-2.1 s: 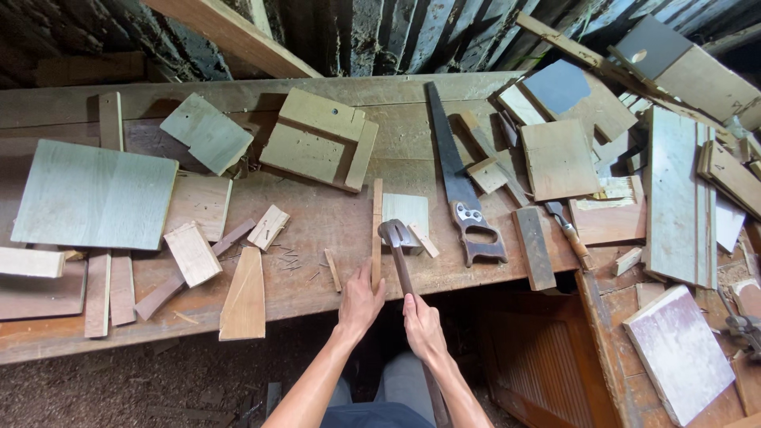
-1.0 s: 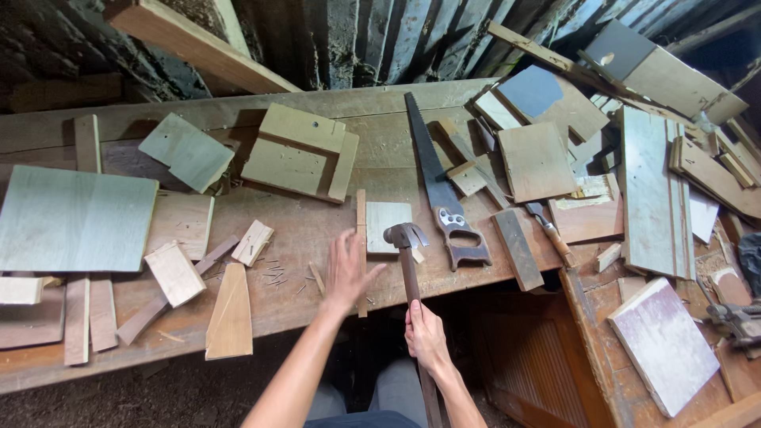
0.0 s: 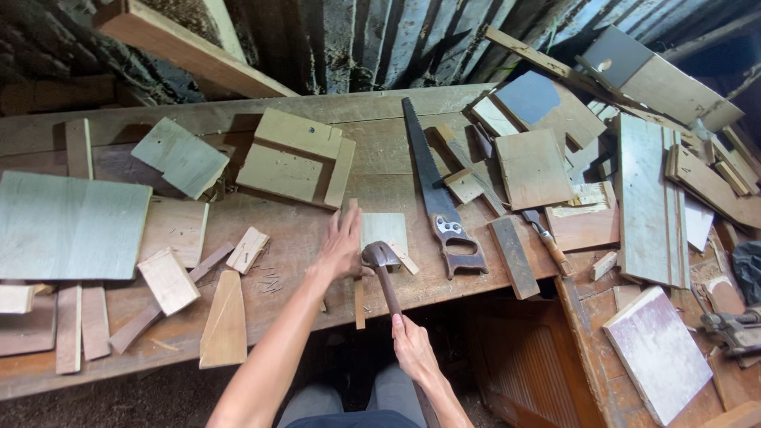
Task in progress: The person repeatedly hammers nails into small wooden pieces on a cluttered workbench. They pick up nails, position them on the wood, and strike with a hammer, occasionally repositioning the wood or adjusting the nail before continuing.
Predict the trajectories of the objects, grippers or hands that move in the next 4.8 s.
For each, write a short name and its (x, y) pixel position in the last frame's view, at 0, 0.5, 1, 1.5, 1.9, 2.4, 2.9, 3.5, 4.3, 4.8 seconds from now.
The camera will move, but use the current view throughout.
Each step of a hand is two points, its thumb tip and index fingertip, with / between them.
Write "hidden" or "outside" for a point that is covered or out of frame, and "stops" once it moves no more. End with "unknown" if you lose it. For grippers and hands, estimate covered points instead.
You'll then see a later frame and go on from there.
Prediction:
wooden strip joined to a pale square board: (370, 240) (365, 242) (363, 239) (362, 238) (365, 240) (369, 241) (365, 243) (370, 241) (365, 252) (366, 258)
left hand: (337, 246)/(359, 204) (364, 281)/(343, 255) (358, 281)/(341, 255) (361, 280)/(343, 253) (361, 281)/(343, 254) (361, 283)/(344, 255) (360, 284)/(343, 256) (361, 282)/(344, 254) (360, 286)/(349, 275) (371, 271)/(347, 264)

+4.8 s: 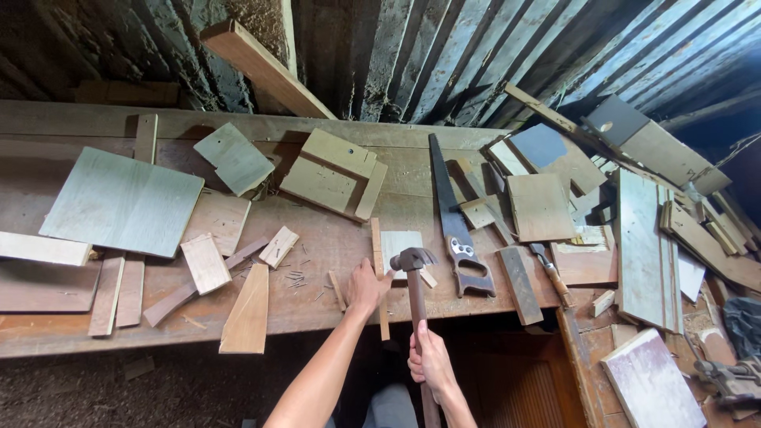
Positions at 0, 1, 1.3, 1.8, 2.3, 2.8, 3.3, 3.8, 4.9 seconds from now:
claw hammer with wooden handle: (417, 301) (369, 286) (345, 275) (340, 267) (412, 265) (423, 279) (412, 291) stops
small metal nail: hidden hidden hidden hidden (375, 249) (386, 259) (382, 262) stops
left hand: (392, 273)/(370, 266) (303, 257)/(296, 254) (301, 249)/(298, 252) (326, 252)/(324, 249) (383, 251)/(382, 247) (391, 262)/(388, 256) (386, 265)/(385, 258) stops
right hand: (424, 320)/(414, 345) (374, 303)/(372, 328) (348, 289)/(349, 315) (345, 280)/(346, 305) (416, 284)/(409, 306) (428, 297)/(424, 319) (421, 311)/(418, 337) stops

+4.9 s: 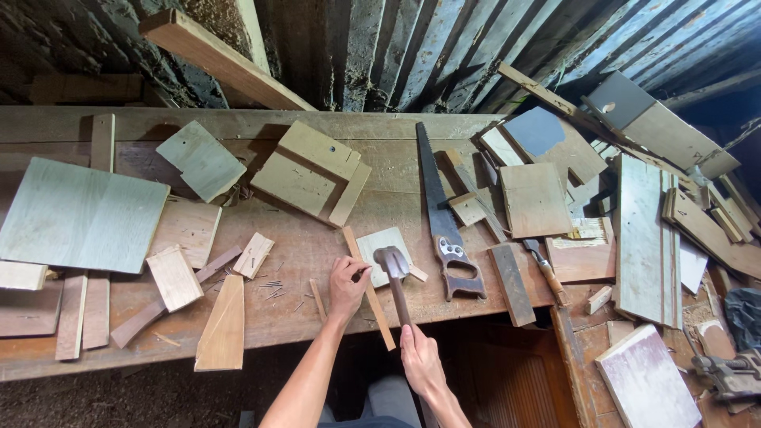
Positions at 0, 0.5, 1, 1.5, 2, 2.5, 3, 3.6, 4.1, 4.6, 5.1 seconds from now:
claw hammer with wooden handle: (401, 303) (401, 306) (401, 299) (398, 293) (394, 297) (413, 294) (393, 294) (395, 297) (395, 300) (392, 301) (396, 305)
left hand: (371, 270)/(369, 267) (383, 292)/(353, 267) (375, 279)/(356, 257) (370, 293)/(359, 277) stops
right hand: (407, 321)/(404, 347) (407, 329)/(404, 355) (404, 318)/(398, 342) (401, 310)/(397, 334) (397, 316)/(392, 341) (412, 313)/(397, 330) (396, 316)/(389, 341) (397, 314)/(391, 341) (398, 320)/(393, 343) (393, 320)/(388, 336) (399, 326)/(393, 347)

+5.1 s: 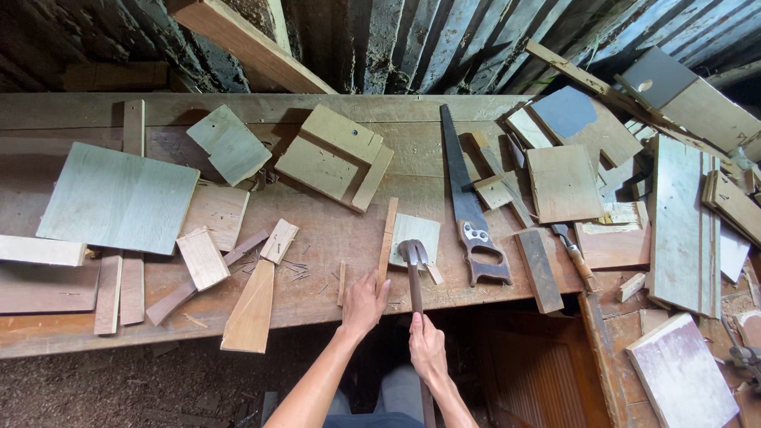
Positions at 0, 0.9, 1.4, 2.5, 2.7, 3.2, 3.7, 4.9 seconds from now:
claw hammer with wooden handle: (415, 292) (410, 292) (419, 297) (420, 293) (427, 282) (426, 285) (422, 287) (372, 268)
left hand: (387, 281)/(379, 266) (386, 283)/(377, 268) (389, 286)/(380, 270) (394, 296)/(382, 268) (392, 294)/(381, 268) (392, 294)/(382, 265) (392, 292)/(382, 267) (309, 255)/(310, 250)
right hand: (418, 312)/(412, 334) (412, 314)/(408, 334) (420, 319)/(414, 339) (418, 309)/(411, 329) (430, 301)/(418, 322) (427, 308)/(415, 327) (423, 303)/(414, 327) (374, 281)/(371, 306)

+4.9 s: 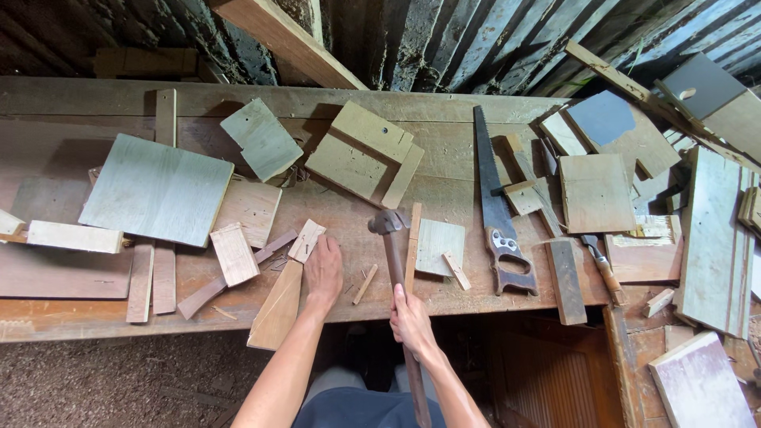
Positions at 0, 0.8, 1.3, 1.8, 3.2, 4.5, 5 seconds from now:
claw hammer with wooden handle: (397, 272) (437, 254) (450, 258) (455, 277) (449, 285) (444, 288) (448, 276)
left hand: (332, 253)/(333, 248) (421, 268)/(422, 263) (413, 244)/(411, 240) (419, 244)/(417, 238) (419, 245)/(415, 241) (419, 279)/(392, 258) (416, 274)/(404, 249)
right hand: (399, 286)/(395, 310) (439, 265)/(432, 288) (453, 268)/(452, 294) (460, 295)/(460, 318) (456, 302)/(452, 322) (452, 304)/(450, 315) (455, 295)/(454, 310)

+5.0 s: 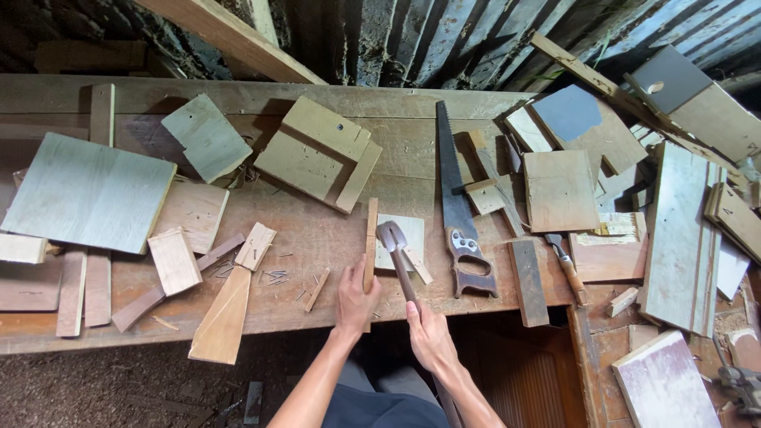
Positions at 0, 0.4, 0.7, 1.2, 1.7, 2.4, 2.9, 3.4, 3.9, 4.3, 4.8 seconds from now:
claw hammer with wooden handle: (405, 282) (402, 277) (404, 276) (402, 282) (417, 279) (404, 287) (411, 292) (413, 278) (438, 294) (421, 288) (421, 281)
left hand: (376, 279)/(364, 253) (376, 276)/(366, 252) (376, 276)/(366, 251) (375, 273)/(364, 267) (375, 275)/(364, 271) (377, 275)/(364, 271) (381, 279)/(367, 272) (383, 279)/(369, 268) (379, 275)/(368, 270) (378, 272)/(366, 266) (381, 257)/(361, 238)
right hand: (411, 301)/(411, 316) (407, 296)/(414, 315) (409, 298)/(413, 313) (409, 302)/(415, 300) (419, 299)/(424, 309) (417, 312)/(426, 314) (424, 312)/(432, 307) (427, 300)/(441, 301) (453, 314)/(464, 314) (434, 305)/(444, 309) (430, 292)/(409, 312)

